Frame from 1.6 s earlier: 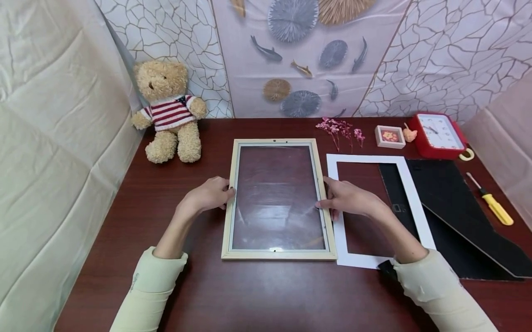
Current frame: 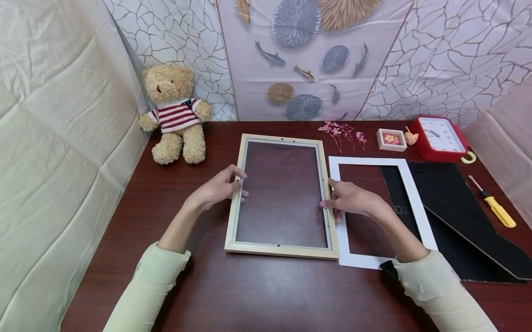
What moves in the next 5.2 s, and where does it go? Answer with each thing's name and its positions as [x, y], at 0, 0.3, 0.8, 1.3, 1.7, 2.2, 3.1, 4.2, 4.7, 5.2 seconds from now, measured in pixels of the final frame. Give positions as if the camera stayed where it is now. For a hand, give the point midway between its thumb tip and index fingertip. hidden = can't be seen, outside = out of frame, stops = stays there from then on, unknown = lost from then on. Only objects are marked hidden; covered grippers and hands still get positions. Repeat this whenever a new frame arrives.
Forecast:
clear plastic sheet: [282, 194] [284, 195] [284, 194] [286, 190] [276, 182] [245, 188] [185, 219] [178, 225] [181, 220] [182, 213]
left hand: [248, 180] [252, 182] [254, 184] [256, 179] [243, 169] [212, 180] [157, 206] [150, 218] [147, 219] [153, 207]
right hand: [327, 190] [329, 192] [330, 191] [330, 193] [326, 183] [299, 197] [244, 224] [233, 230] [233, 231] [241, 238]

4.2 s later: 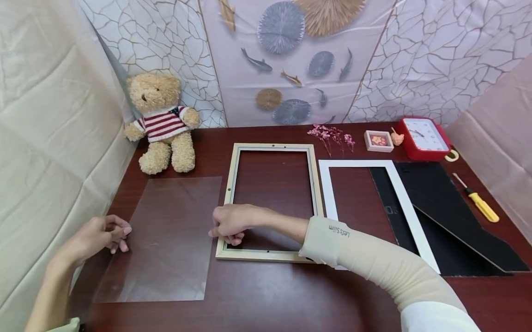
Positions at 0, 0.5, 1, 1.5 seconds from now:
clear plastic sheet: [168, 235] [170, 230] [172, 223] [177, 226]
left hand: [139, 230] [135, 231] [141, 218] [143, 222]
right hand: [225, 238] [225, 239] [233, 246] [281, 242]

